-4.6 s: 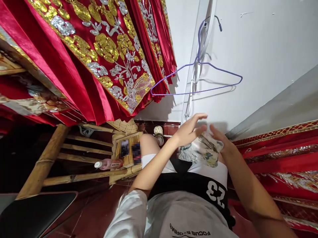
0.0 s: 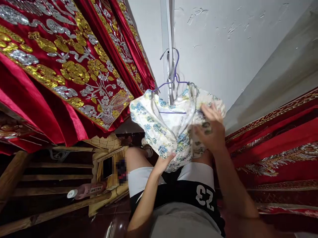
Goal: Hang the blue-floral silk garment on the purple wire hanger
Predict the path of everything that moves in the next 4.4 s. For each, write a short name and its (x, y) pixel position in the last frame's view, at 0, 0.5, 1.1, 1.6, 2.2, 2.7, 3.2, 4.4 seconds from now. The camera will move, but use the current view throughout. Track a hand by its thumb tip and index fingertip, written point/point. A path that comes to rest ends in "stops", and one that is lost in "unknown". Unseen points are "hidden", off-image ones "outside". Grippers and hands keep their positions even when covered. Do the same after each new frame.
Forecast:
blue-floral silk garment: (175, 127) (170, 124) (168, 126) (175, 119) (176, 122) (176, 123) (164, 118) (179, 149)
left hand: (175, 153)/(171, 144) (179, 157)/(176, 149) (163, 154)/(151, 148) (177, 151)/(179, 150) (185, 153)/(186, 157) (176, 107)/(177, 100) (119, 109)/(126, 111) (170, 151)/(166, 155)
right hand: (193, 127)/(196, 112) (178, 145)/(186, 153) (185, 147)/(185, 155) (180, 150)/(180, 153) (186, 99)/(187, 103) (179, 102)/(182, 109) (177, 131)/(181, 137) (181, 131)/(181, 132)

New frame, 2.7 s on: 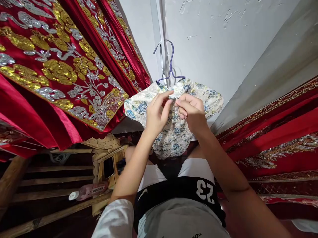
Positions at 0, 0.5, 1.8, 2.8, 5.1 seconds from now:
blue-floral silk garment: (173, 120) (161, 116) (177, 147) (162, 127) (144, 159)
left hand: (172, 104)/(172, 97) (114, 109)/(121, 110) (169, 148)/(165, 153) (152, 101)/(146, 101) unknown
right hand: (174, 99)/(178, 106) (175, 129)/(180, 134) (178, 128)/(178, 129) (183, 106)/(189, 111) (159, 175)/(163, 129)

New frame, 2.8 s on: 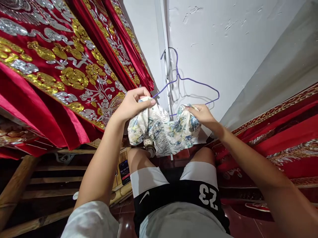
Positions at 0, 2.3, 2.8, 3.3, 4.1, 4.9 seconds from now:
blue-floral silk garment: (165, 129) (148, 160) (156, 117) (162, 126) (164, 125) (162, 122)
purple wire hanger: (179, 89) hidden hidden (168, 89) stops
right hand: (185, 109)/(191, 114) (162, 176)/(167, 131) (178, 151)/(171, 145) (175, 144)/(178, 145) (175, 146)/(175, 148) (175, 145)/(177, 152)

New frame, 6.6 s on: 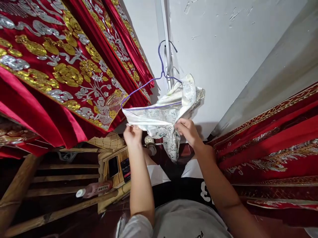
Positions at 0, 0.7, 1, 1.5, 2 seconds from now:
blue-floral silk garment: (168, 118) (179, 148) (176, 152) (171, 131) (172, 127)
left hand: (126, 117)/(136, 122) (181, 141)/(183, 139) (169, 134)/(174, 136) (147, 137)/(151, 138) (138, 118)/(144, 117)
right hand: (175, 126)/(179, 130) (183, 128)/(170, 136) (173, 145)/(173, 143) (181, 99)/(181, 102) (195, 105)/(201, 109)

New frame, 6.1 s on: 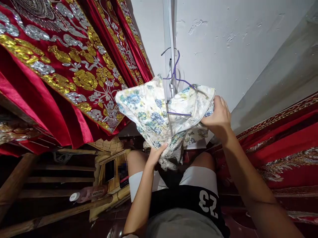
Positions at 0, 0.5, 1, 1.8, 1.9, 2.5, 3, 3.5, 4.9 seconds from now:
blue-floral silk garment: (166, 119) (172, 125) (172, 124) (178, 124) (180, 124) (170, 120) (184, 129) (184, 153) (170, 139)
purple wire hanger: (175, 89) (182, 91) stops
left hand: (167, 144)/(163, 135) (180, 155)/(177, 147) (177, 157)/(173, 151) (182, 146)/(180, 149) (179, 138)/(179, 134) (127, 100)/(131, 103) (155, 136)/(156, 136) (186, 150)/(183, 137) (147, 136)/(147, 139)
right hand: (198, 110)/(205, 99) (182, 153)/(184, 157) (181, 151)/(183, 162) (183, 89)/(179, 101) (182, 97)/(180, 109) (179, 127)/(181, 136) (192, 140)/(193, 149) unknown

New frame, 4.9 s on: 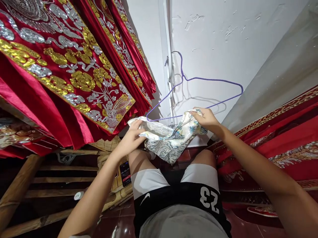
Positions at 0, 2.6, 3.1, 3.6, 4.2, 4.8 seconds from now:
blue-floral silk garment: (170, 138) hidden (172, 132) (168, 129) (174, 122) (173, 119)
purple wire hanger: (185, 90) hidden (170, 94) stops
right hand: (189, 113)/(194, 119) (205, 148)/(195, 136) (192, 148)/(190, 154) (174, 148)/(173, 153) (173, 151)/(173, 155) (189, 86)/(186, 96)

